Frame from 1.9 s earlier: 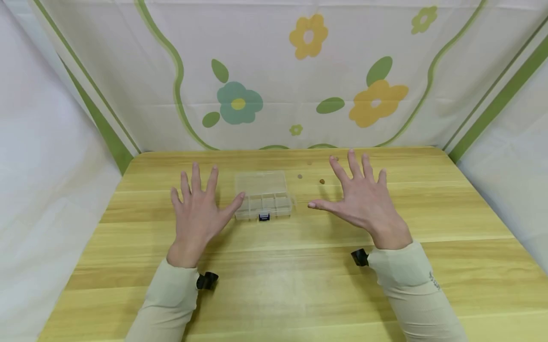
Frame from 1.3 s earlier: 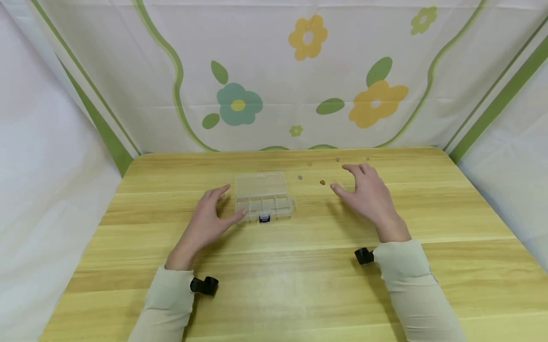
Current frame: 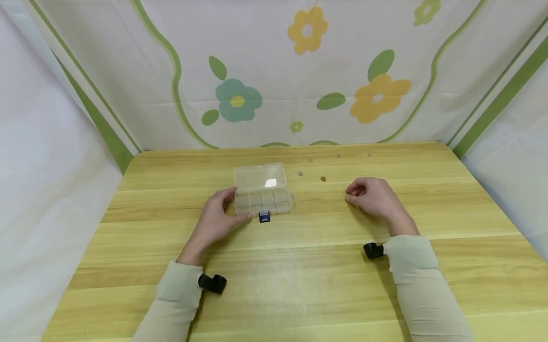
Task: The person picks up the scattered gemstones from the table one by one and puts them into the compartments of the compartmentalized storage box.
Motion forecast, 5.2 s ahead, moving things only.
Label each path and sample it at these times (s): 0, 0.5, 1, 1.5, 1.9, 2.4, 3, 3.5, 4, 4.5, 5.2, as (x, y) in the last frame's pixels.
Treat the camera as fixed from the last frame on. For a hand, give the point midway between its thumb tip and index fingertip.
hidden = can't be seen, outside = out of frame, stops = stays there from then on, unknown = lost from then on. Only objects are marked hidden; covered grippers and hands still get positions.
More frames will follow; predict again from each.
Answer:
pale yellowish gemstone: (345, 197) (343, 196) (338, 194) (327, 191) (312, 190) (295, 195) (287, 198) (286, 198) hidden hidden hidden
right hand: (348, 197) (346, 197) (341, 193) (330, 189) (314, 190) (296, 196) (288, 199) (288, 200) (299, 196) (324, 191) (357, 187)

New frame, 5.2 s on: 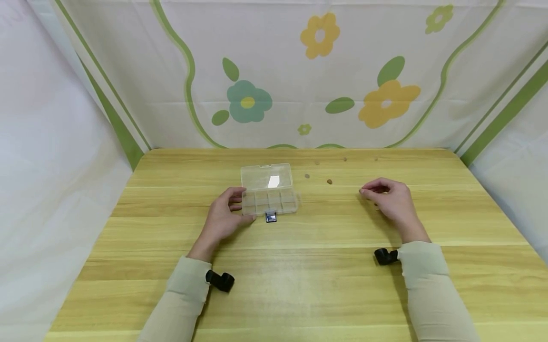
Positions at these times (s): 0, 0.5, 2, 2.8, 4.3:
small clear gemstone: hidden hidden (373, 203) (358, 197) (309, 182)
right hand: (363, 190) (373, 198) (375, 201) (362, 195) (314, 181)

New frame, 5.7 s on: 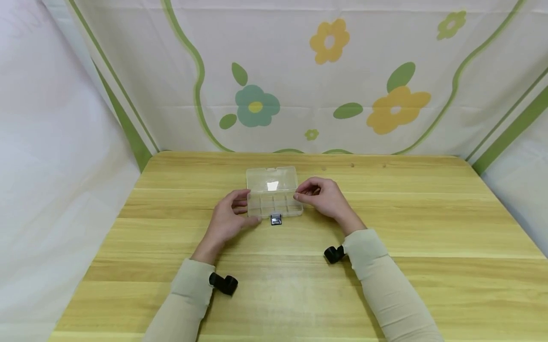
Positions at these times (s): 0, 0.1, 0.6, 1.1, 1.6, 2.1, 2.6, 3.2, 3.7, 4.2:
right hand: (296, 195) (296, 196) (296, 195) (296, 195) (296, 196) (313, 188) (332, 181) (339, 183) stops

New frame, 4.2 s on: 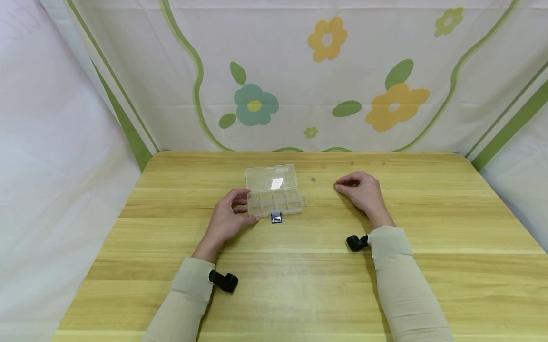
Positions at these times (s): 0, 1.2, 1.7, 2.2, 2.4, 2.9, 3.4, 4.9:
amber brown gemstone: (335, 184) (322, 183) (315, 183) (305, 186) (303, 186) (294, 190) (286, 198) (280, 207)
right hand: (337, 185) (324, 183) (318, 184) (307, 187) (305, 187) (296, 191) (289, 198) (289, 197)

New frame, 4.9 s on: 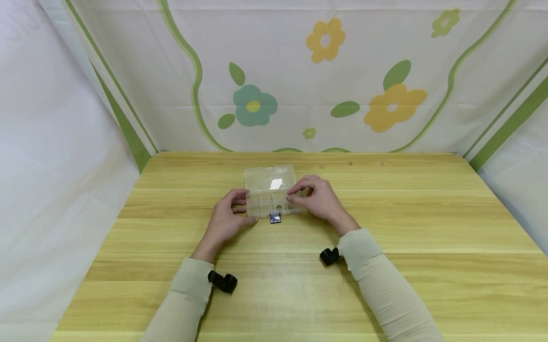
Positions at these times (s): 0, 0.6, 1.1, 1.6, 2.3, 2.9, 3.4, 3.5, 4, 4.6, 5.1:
gray-purple gemstone: (312, 180) (312, 180) (312, 180) (312, 180) (311, 180) (305, 176) (296, 176) (294, 177) (283, 187) (281, 191) (281, 192)
right hand: (288, 197) (311, 180) (314, 179) (313, 180) (312, 180) (307, 175) (298, 176) (296, 178) (285, 188) (283, 191) (283, 192)

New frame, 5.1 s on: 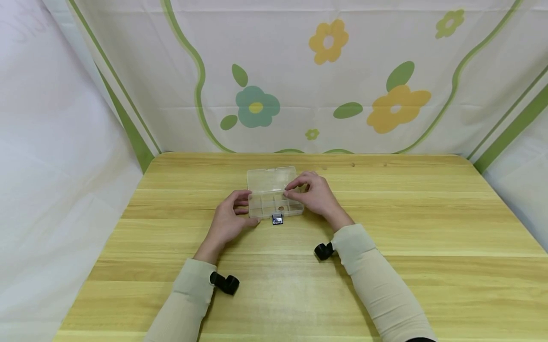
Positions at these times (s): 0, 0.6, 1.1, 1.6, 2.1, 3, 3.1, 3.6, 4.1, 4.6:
pale pinkish gemstone: (323, 169) (323, 169) (323, 169) (323, 169) (323, 169) (323, 169) (323, 169) (322, 171) (319, 168) (308, 170)
right hand: (285, 193) (285, 193) (291, 187) (307, 178) (321, 172) (325, 168) (325, 168) (324, 170) (321, 167) (310, 169)

